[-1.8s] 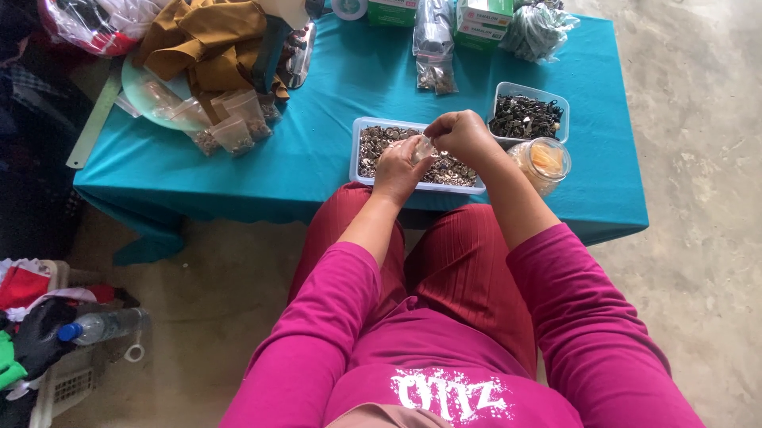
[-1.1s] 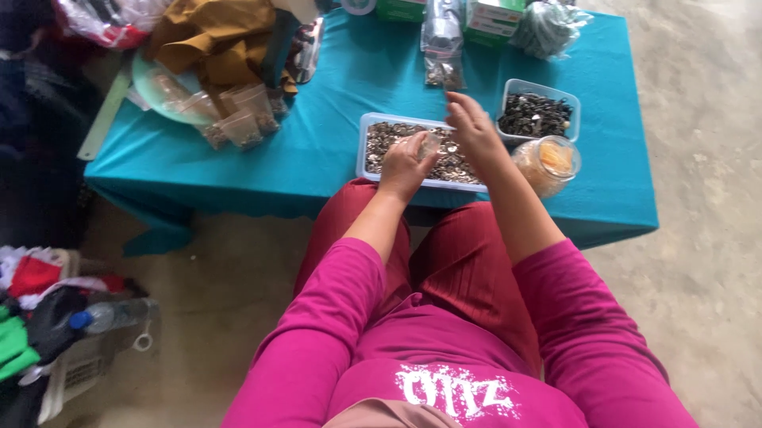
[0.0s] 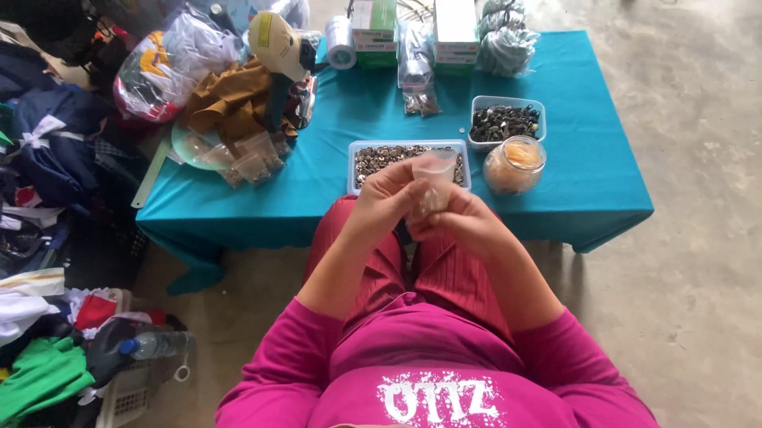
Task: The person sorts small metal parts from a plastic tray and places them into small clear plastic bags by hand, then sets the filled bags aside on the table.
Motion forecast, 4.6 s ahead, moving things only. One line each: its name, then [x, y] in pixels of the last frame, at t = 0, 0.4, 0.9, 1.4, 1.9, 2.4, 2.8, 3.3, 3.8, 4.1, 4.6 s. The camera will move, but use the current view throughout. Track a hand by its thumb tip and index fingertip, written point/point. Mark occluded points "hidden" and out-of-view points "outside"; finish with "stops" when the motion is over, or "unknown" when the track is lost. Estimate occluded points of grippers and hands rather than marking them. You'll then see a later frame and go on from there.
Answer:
small clear zip bag: [432, 184] [448, 230] [439, 232] [256, 188] [234, 174] stops
small clear zip bag: hidden hidden hidden hidden hidden [530, 149] [500, 137] [458, 190] [444, 195] [426, 226] [422, 205]
left hand: [425, 181]/[431, 159] [444, 199]/[460, 199] [434, 224]/[441, 210] [259, 188]/[263, 184] [221, 186]/[194, 181] [339, 180]/[312, 152] [444, 207]/[445, 182] [437, 198]/[439, 185] [436, 198]/[434, 198] [433, 205]/[423, 208] [415, 207]/[412, 209]
right hand: [429, 220]/[424, 198] [467, 201]/[465, 198] [458, 205]/[460, 210] [442, 225]/[439, 214] [528, 154]/[526, 157] [533, 143]/[535, 143] [525, 134]/[523, 143] [471, 207]/[465, 208] [474, 209]/[479, 195] [447, 205]/[444, 190] [436, 219]/[435, 205]

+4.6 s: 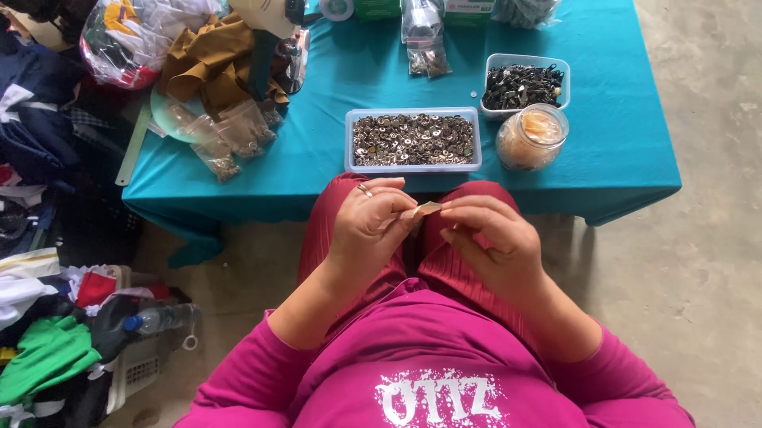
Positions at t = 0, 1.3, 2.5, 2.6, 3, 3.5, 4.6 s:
small clear zip bag: [426, 210] [418, 230] [422, 233] [428, 228] [422, 264] [435, 273] [425, 235]
left hand: [418, 210]/[415, 212] [418, 227]/[412, 231] [421, 224]/[431, 225] [424, 231]/[438, 227] [429, 244]/[434, 250] [442, 260]/[448, 257] [423, 257]/[434, 233]
right hand: [441, 228]/[441, 213] [428, 224]/[429, 223] [433, 236]/[425, 228] [442, 227]/[436, 224] [434, 238]/[428, 235] [442, 246]/[432, 244] [431, 228]/[425, 221]

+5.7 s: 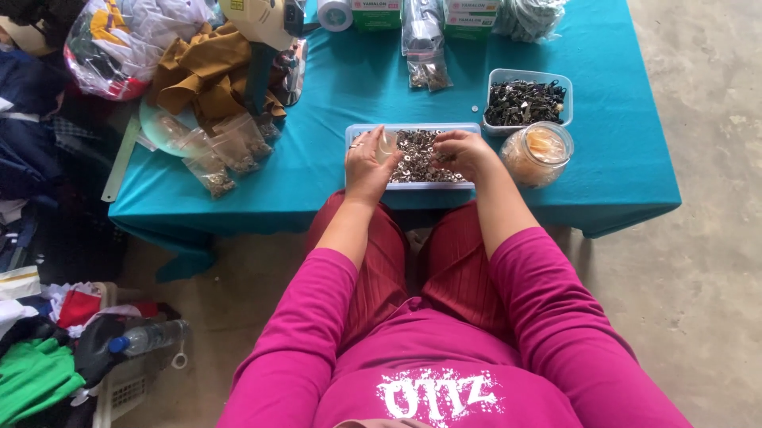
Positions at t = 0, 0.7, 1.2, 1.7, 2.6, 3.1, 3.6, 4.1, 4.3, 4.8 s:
small clear zip bag: [386, 145] [397, 150] [402, 151] stops
handful of small metal parts: [442, 158] [449, 151] [443, 150] [417, 141] stops
left hand: [402, 153]/[384, 125] [409, 161]/[399, 133] [411, 161]/[400, 134] [415, 161]/[402, 135] [416, 157]/[404, 136] stops
right hand: [435, 146]/[435, 136] [442, 143]/[440, 131] [437, 143]/[435, 127] [418, 139]/[415, 123] stops

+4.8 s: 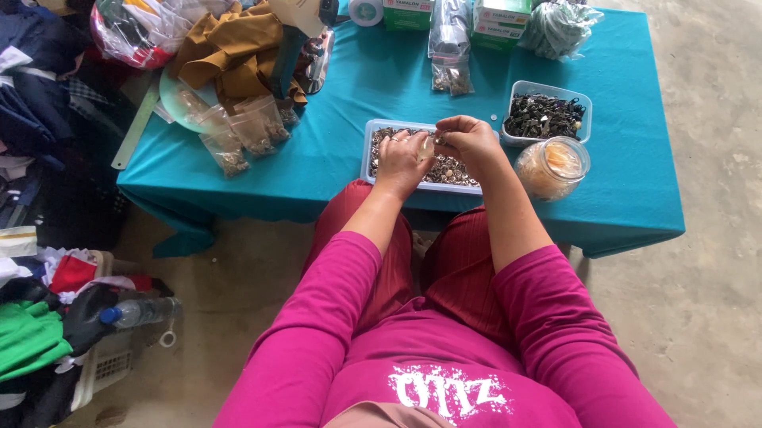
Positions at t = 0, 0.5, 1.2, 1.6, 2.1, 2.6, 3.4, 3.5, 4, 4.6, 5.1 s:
right hand: [442, 137]/[438, 122] [441, 139]/[435, 125] [448, 143]/[438, 122] [444, 142]/[435, 126] [446, 143]/[438, 126] [441, 140]/[437, 124] [439, 146]/[429, 129] [436, 141]/[429, 127] [451, 130]/[438, 118] [450, 162]/[443, 155] [460, 141]/[456, 131]

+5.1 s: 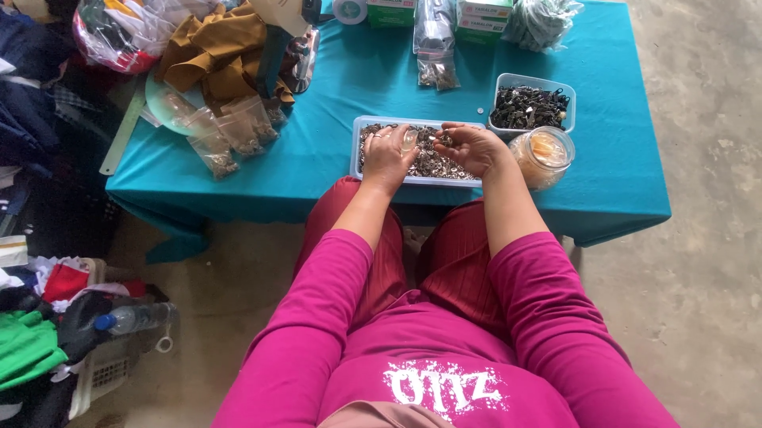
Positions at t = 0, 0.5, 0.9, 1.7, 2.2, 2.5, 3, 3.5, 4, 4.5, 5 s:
handful of small metal parts: [445, 139] [446, 141] [447, 140] [425, 134] [424, 136] hidden hidden hidden hidden hidden hidden
right hand: [448, 134]/[444, 125] [449, 139]/[447, 123] [447, 137]/[446, 124] [430, 137]/[422, 124] [430, 138]/[424, 124] [427, 141]/[421, 125] [426, 137]/[416, 125] [428, 135]/[414, 121] [435, 109]/[420, 94] [474, 110]/[422, 85] [423, 143]/[415, 137]

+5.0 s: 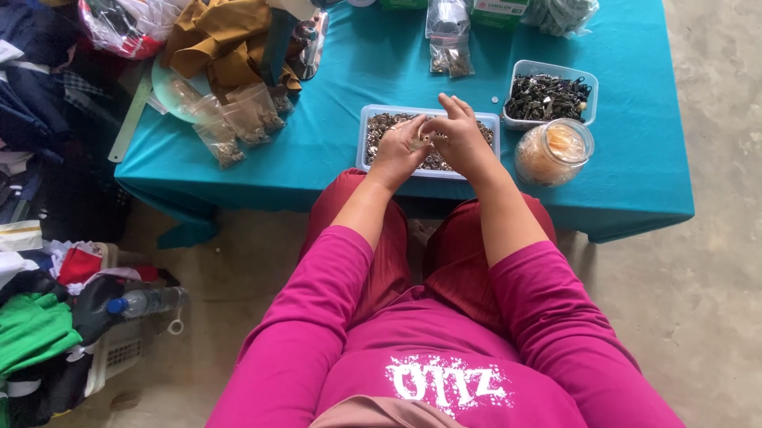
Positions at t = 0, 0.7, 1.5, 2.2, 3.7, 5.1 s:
small clear zip bag: [421, 139] [461, 156] [498, 245] [458, 240] [430, 215] [252, 111]
left hand: [434, 143]/[427, 113] [464, 186]/[469, 175] [506, 290]/[514, 265] [468, 259]/[472, 255] [427, 223]/[436, 214] [300, 132]/[255, 105]
right hand: [433, 137]/[425, 131] [470, 133]/[463, 125] [519, 231]/[526, 239] [466, 242]/[475, 245] [443, 219]/[443, 217] [429, 201]/[429, 191]

